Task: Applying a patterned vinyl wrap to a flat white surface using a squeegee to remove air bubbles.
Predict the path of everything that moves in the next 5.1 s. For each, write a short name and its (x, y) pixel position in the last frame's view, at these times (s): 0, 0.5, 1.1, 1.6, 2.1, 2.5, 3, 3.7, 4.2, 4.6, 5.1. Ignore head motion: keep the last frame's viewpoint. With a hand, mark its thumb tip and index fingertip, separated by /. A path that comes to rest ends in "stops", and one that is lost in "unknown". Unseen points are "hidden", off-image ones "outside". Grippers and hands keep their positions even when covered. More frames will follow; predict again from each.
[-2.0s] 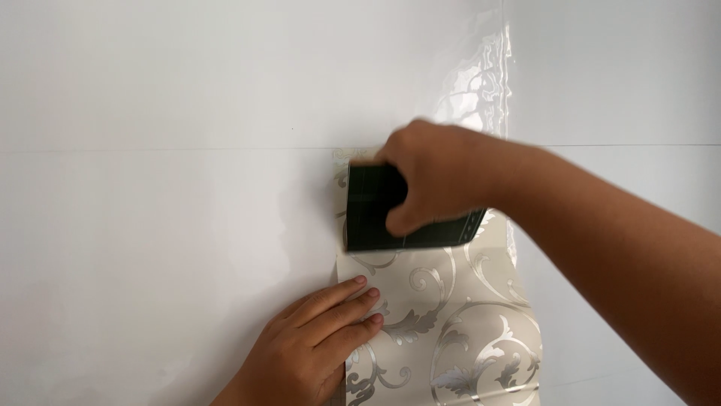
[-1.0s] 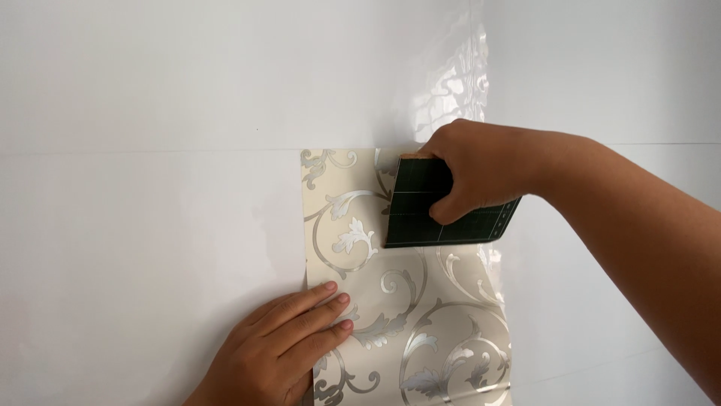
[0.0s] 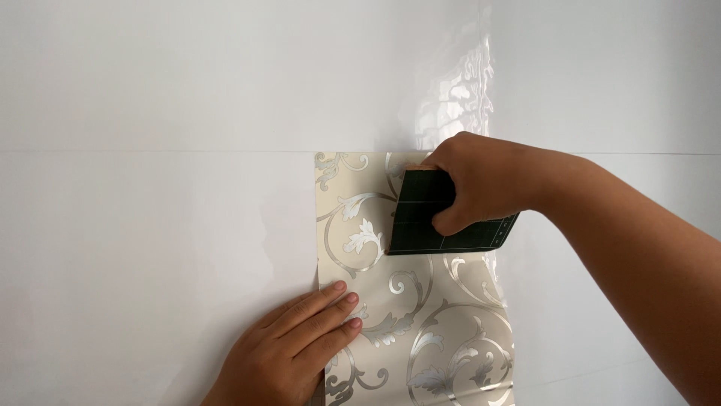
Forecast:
dark green squeegee card: (448, 214) (391, 201) (378, 222) (389, 222) (432, 208) (461, 169) (457, 224) (403, 197) (383, 223) (385, 220) (366, 213)
cream and silver patterned vinyl sheet: (412, 301) (415, 298) (413, 302) (414, 304) (409, 307) (407, 308) (409, 306) (406, 306) (409, 309) (416, 311) (408, 330)
left hand: (347, 345)/(357, 330) (349, 341)/(360, 322) (346, 336)/(358, 320) (345, 341)/(357, 321) (337, 345)/(354, 326) (333, 350)/(353, 328) (344, 355)/(357, 335) (341, 356)/(361, 325) (349, 355)/(363, 335) outside/(328, 403) outside/(367, 404)
right hand: (454, 228)/(431, 206) (390, 214)/(359, 173) (376, 235)/(341, 193) (387, 238)/(379, 212) (434, 227)/(406, 188) (466, 186)/(460, 156) (459, 238)/(444, 207) (404, 212)/(393, 190) (383, 241)/(365, 209) (385, 237)/(372, 207) (368, 230)/(347, 201)

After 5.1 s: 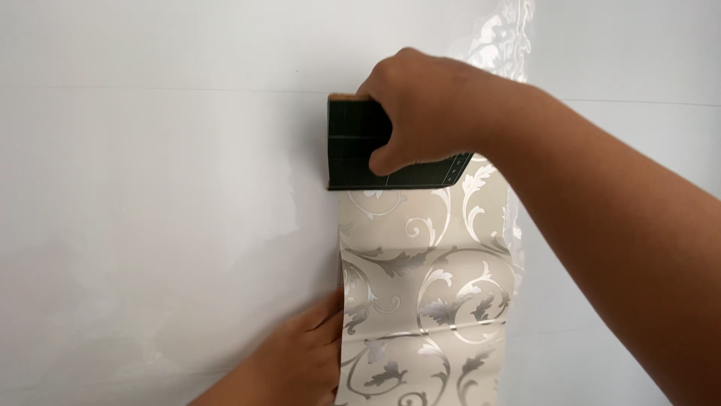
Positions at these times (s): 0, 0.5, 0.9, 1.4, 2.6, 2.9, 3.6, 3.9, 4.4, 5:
dark green squeegee card: (392, 147) (389, 182) (394, 176) (414, 171) (470, 172) (408, 172) (414, 271) (422, 250) (422, 277) (469, 272)
cream and silver patterned vinyl sheet: (426, 265) (432, 274) (429, 271) (429, 271) (426, 270) (426, 279) (427, 276) (426, 279) (428, 277) (424, 284)
left hand: (351, 372)/(384, 326) (347, 331)/(356, 296) (346, 336)/(359, 293) (344, 341)/(355, 301) (342, 346)/(354, 301) (342, 357)/(356, 303) (339, 364)/(349, 311) (339, 369)/(351, 310) (339, 365)/(351, 308) (343, 374)/(356, 312)
right hand: (394, 164)/(373, 134) (388, 199)/(370, 170) (390, 196)/(380, 167) (412, 187)/(393, 154) (475, 191)/(452, 153) (431, 173)/(415, 160) (384, 265)/(378, 252) (398, 248)/(394, 248) (399, 273)/(409, 284) (447, 276)/(447, 270)

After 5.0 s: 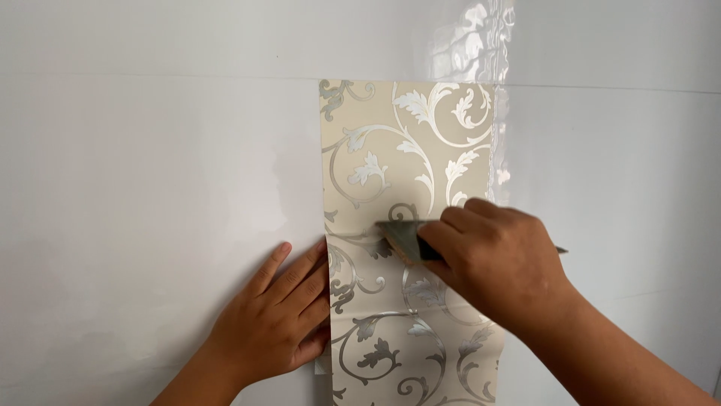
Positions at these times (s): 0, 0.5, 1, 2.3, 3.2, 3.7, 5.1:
dark green squeegee card: (451, 240) (454, 232) (476, 257) (464, 249) (460, 292) (465, 302) (432, 312)
cream and silver patterned vinyl sheet: (410, 250) (412, 262) (417, 266) (431, 279) (417, 272) (417, 263) (428, 271)
left hand: (337, 330)/(347, 277) (337, 346)/(347, 289) (338, 339)/(348, 287) (346, 364)/(351, 308) (343, 381)/(343, 319) (339, 387)/(344, 321) (342, 396)/(352, 335)
right hand: (431, 243)/(431, 238) (468, 234)/(464, 226) (458, 259)/(456, 253) (475, 250)/(474, 242) (440, 293)/(421, 273) (447, 303)/(426, 287) (418, 318)/(391, 297)

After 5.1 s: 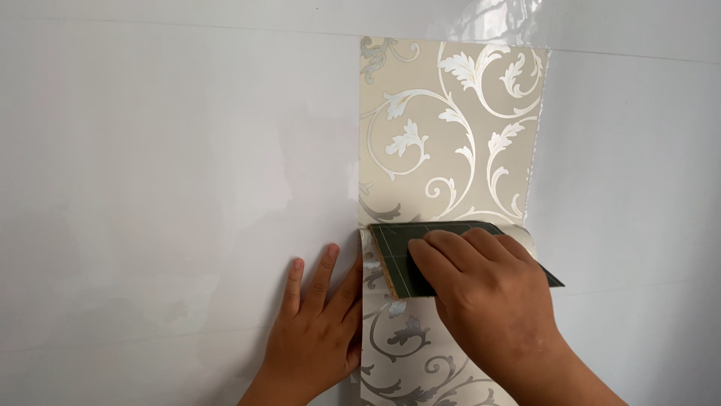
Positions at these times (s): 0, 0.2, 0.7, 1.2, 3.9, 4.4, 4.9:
dark green squeegee card: (456, 258) (448, 241) (451, 260) (453, 242) (481, 351) (484, 345) (486, 340)
cream and silver patterned vinyl sheet: (447, 222) (449, 229) (448, 222) (448, 209) (398, 213) (390, 186) (399, 202)
left hand: (360, 331)/(371, 278) (370, 333)/(377, 276) (365, 328)/(370, 279) (367, 343)/(367, 299) (329, 306)/(327, 293) (319, 341)/(317, 329) (313, 335)/(304, 316)
right hand: (441, 264)/(417, 243) (426, 238)/(407, 225) (433, 264)/(410, 246) (432, 243)/(414, 224) (500, 354)/(484, 351) unknown

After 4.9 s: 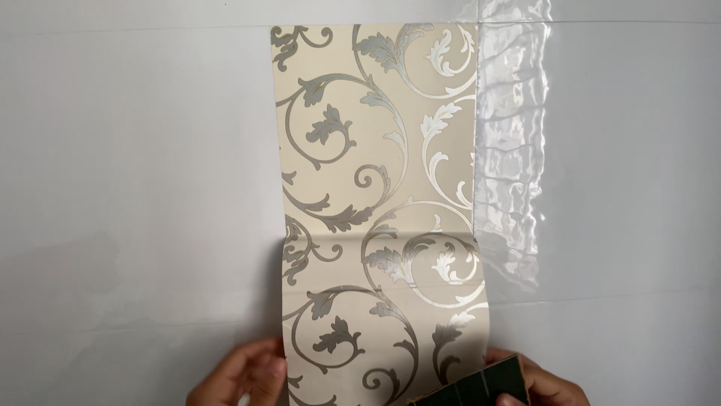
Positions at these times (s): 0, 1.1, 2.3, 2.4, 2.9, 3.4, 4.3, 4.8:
dark green squeegee card: (479, 388) (466, 403) (441, 361) (438, 355) (442, 342) (441, 323) (449, 299) (452, 297)
cream and silver patterned vinyl sheet: (380, 228) (396, 233) (391, 213) (390, 213) (384, 224) (389, 220) (387, 198) (385, 196)
left hand: (280, 372)/(275, 351) (330, 399)/(325, 354) (339, 362)/(339, 337) (341, 358)/(339, 332) (335, 345)/(335, 316) (337, 317)/(337, 291) (333, 285)/(337, 269) (329, 284)/(333, 262)
right hand: (503, 402)/outside (491, 405)/outside (472, 365)/(476, 376) (469, 362)/(477, 376) (474, 353)/(482, 364) (471, 325)/(483, 344) (477, 292)/(489, 314) (484, 292)/(497, 315)

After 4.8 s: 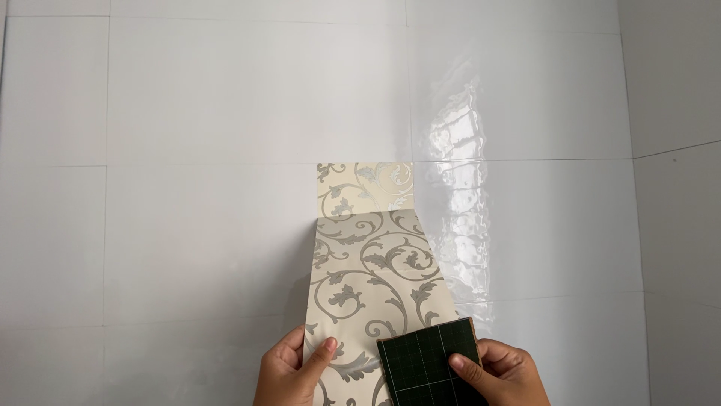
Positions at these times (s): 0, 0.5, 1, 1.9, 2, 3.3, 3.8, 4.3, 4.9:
dark green squeegee card: (431, 364) (442, 363) (441, 368) (438, 393) (437, 401) hidden (545, 347) (493, 273) (473, 234)
cream and silver patterned vinyl sheet: (375, 280) (378, 276) (380, 272) (386, 284) (386, 289) (380, 289) (380, 282) (388, 270) (388, 266)
left hand: (330, 349)/(333, 332) (333, 346)/(336, 325) (336, 368)/(334, 336) (342, 394)/(342, 367) (344, 399)/(343, 373) outside/(343, 400) unknown
right hand: (457, 359)/(469, 378) (467, 355)/(471, 367) (468, 370)/(475, 382) (467, 403)/outside outside unknown

